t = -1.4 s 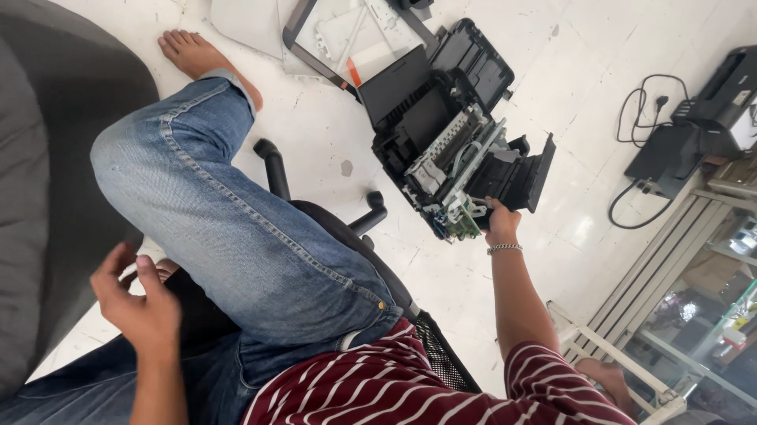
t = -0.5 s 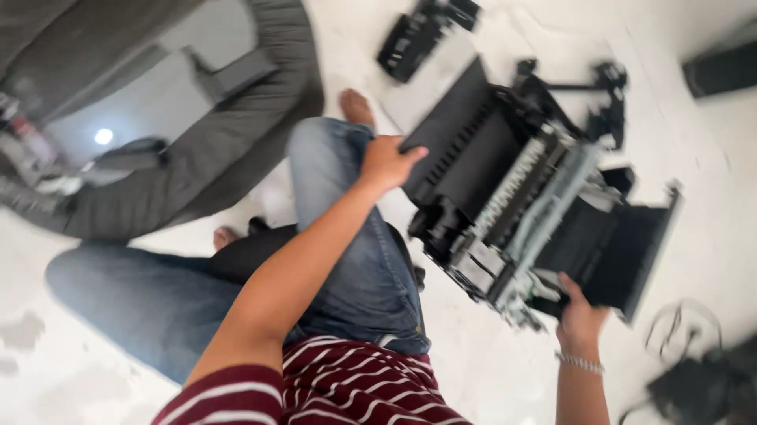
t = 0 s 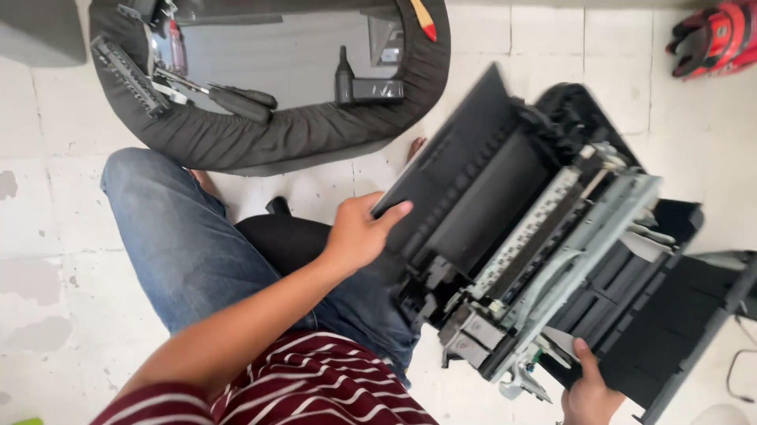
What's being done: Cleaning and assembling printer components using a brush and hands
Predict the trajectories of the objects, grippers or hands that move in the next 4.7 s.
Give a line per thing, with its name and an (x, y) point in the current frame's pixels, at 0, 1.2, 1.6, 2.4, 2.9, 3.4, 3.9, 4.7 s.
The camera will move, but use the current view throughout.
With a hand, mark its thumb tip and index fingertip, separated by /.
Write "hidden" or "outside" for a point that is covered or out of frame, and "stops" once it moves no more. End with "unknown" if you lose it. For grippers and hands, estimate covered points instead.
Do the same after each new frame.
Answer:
partly disassembled black printer: (556, 242) (502, 192) (503, 191) (496, 195) (488, 196) (485, 200) (486, 209) (486, 193)
paintbrush with red-tipped wooden handle: (421, 12) (421, 12) (421, 12) (421, 12) (421, 12) (380, 31) (338, 128) (334, 239)
black handheld air blower: (361, 86) (328, 76) (295, 85) (220, 140) (195, 161) stops
left hand: (407, 204)/(377, 226) (361, 103)/(368, 68) (323, 116)/(339, 85) (243, 160)/(238, 122) (381, 43)/(401, 14) (383, 49)/(416, 47) (351, 159)/(347, 155) (361, 260)/(368, 244)
right hand: (582, 340)/(630, 340) (564, 268)/(608, 255) (572, 268)/(619, 252) (564, 269)/(609, 261) (560, 267)/(592, 261) (556, 268)/(590, 261) (558, 266)/(597, 259) (561, 252)/(601, 242)

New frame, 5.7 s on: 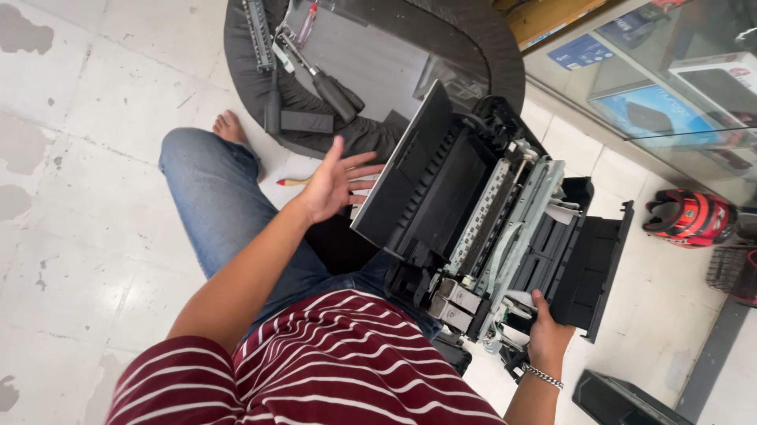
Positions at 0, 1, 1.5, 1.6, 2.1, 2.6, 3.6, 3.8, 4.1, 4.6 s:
partly disassembled black printer: (491, 224) (449, 108) (424, 73) (424, 78) (430, 64) (428, 79) stops
left hand: (336, 138)/(378, 154) (361, 157)/(359, 154) (359, 145)/(358, 143) (359, 151)/(357, 148) (395, 136)/(348, 111) (393, 186)/(365, 156) (391, 215)/(381, 211) stops
right hand: (538, 292)/(569, 291) (545, 116)/(565, 116) (519, 57)/(534, 46) (518, 60)/(533, 45) (522, 65)/(536, 62) (509, 181)/(524, 180) (483, 205)/(489, 209) (484, 205)/(489, 209) (517, 181)/(517, 184) (507, 163)/(510, 166)

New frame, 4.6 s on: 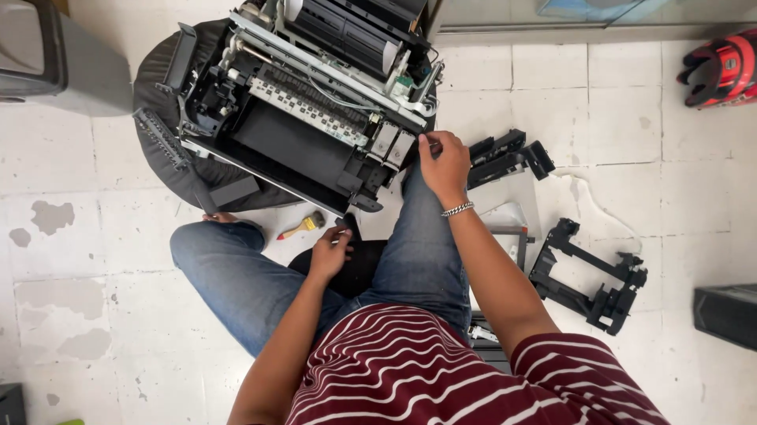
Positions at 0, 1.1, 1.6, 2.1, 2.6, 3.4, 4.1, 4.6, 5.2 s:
left hand: (350, 230)/(345, 229) (349, 225)/(348, 223) (326, 237)/(322, 227) (208, 182)/(179, 181) (181, 189)/(160, 183) (313, 189)/(312, 179) (317, 199)/(319, 192) (341, 228)/(343, 225) (360, 196)/(357, 197)
right hand: (420, 137)/(426, 137) (417, 153)/(396, 118) (417, 169)/(413, 144) (413, 166)/(418, 147) (417, 165)/(420, 151) (406, 158)/(407, 148) (409, 154)/(412, 143) (404, 150)/(410, 144) (412, 143)/(416, 135)

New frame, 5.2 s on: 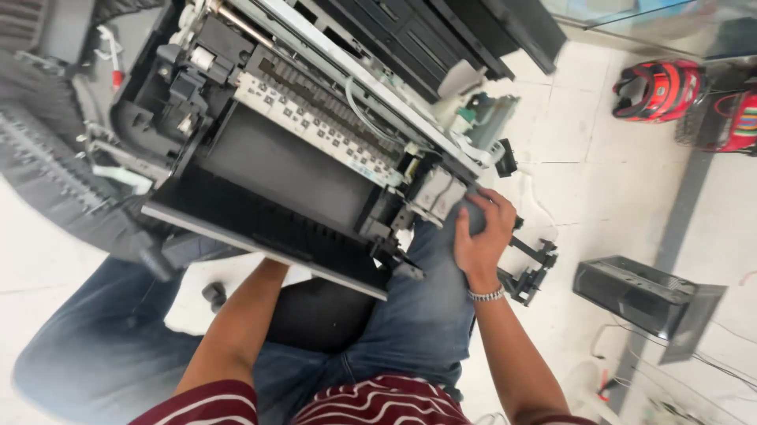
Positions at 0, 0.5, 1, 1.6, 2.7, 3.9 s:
paintbrush with red-tipped wooden handle: hidden (372, 359) (551, 344) (508, 221) (514, 199) (504, 211)
left hand: (349, 223)/(342, 221) (382, 357)/(370, 344) (417, 422)/(390, 391) (177, 342)/(145, 347) (167, 352)/(147, 354) (166, 349)/(149, 355)
right hand: (462, 208)/(469, 200) (479, 358)/(468, 341) (507, 296)/(510, 283) (483, 199)/(499, 188) (494, 202)/(512, 187) (489, 203)/(502, 194)

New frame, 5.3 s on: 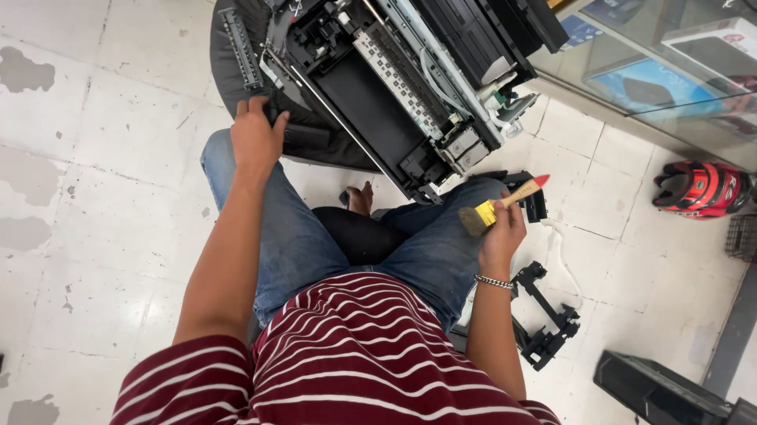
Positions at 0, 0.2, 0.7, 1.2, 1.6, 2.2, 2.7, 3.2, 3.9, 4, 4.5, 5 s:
paintbrush with red-tipped wooden handle: (500, 207) (493, 195) (389, 200) (340, 191) stops
black handheld air blower: (292, 131) (293, 129) (249, 138) (240, 168) (312, 184) (413, 212) (513, 199) (504, 173) (508, 153) (495, 149) (441, 152) (446, 146)
left hand: (286, 116)/(264, 102) (285, 122)/(266, 105) (227, 128)/(210, 117) (196, 158)/(217, 150) (280, 153)/(296, 147) (324, 157)/(331, 150) (276, 167)/(276, 165) stops
right hand: (499, 201)/(506, 190) (487, 193)/(496, 179) (381, 215)/(390, 198) (344, 208)/(352, 193) (318, 220)/(329, 189) (422, 226)/(412, 202) (524, 209)/(507, 193) (519, 172)/(492, 166) (505, 149)/(497, 148) (481, 155)/(486, 152) (439, 159)/(450, 144) (440, 155)/(457, 139)

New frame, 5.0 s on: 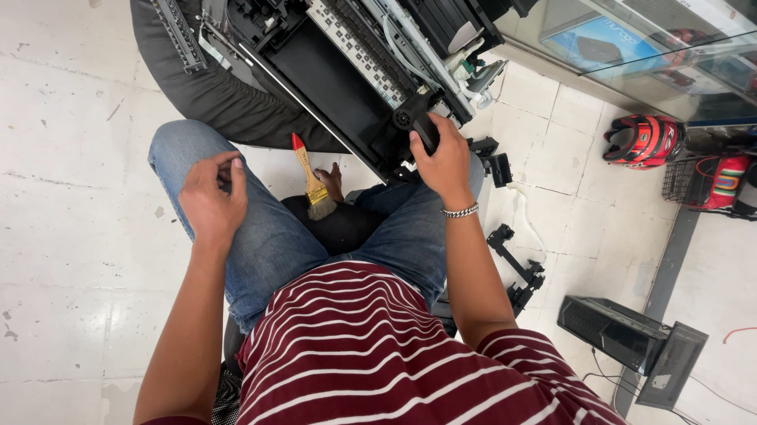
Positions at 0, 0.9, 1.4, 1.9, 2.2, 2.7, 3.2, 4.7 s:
black handheld air blower: (418, 120) (441, 102) (437, 85) (398, 47) (383, 77) (338, 9) outside (499, 176)
right hand: (413, 131)/(429, 113) (457, 93)/(427, 98) (447, 72)/(426, 84) (397, 39)/(394, 57) (387, 63)/(373, 84) (327, 14)/(334, 35) outside/(286, 4) (505, 176)/(491, 187)

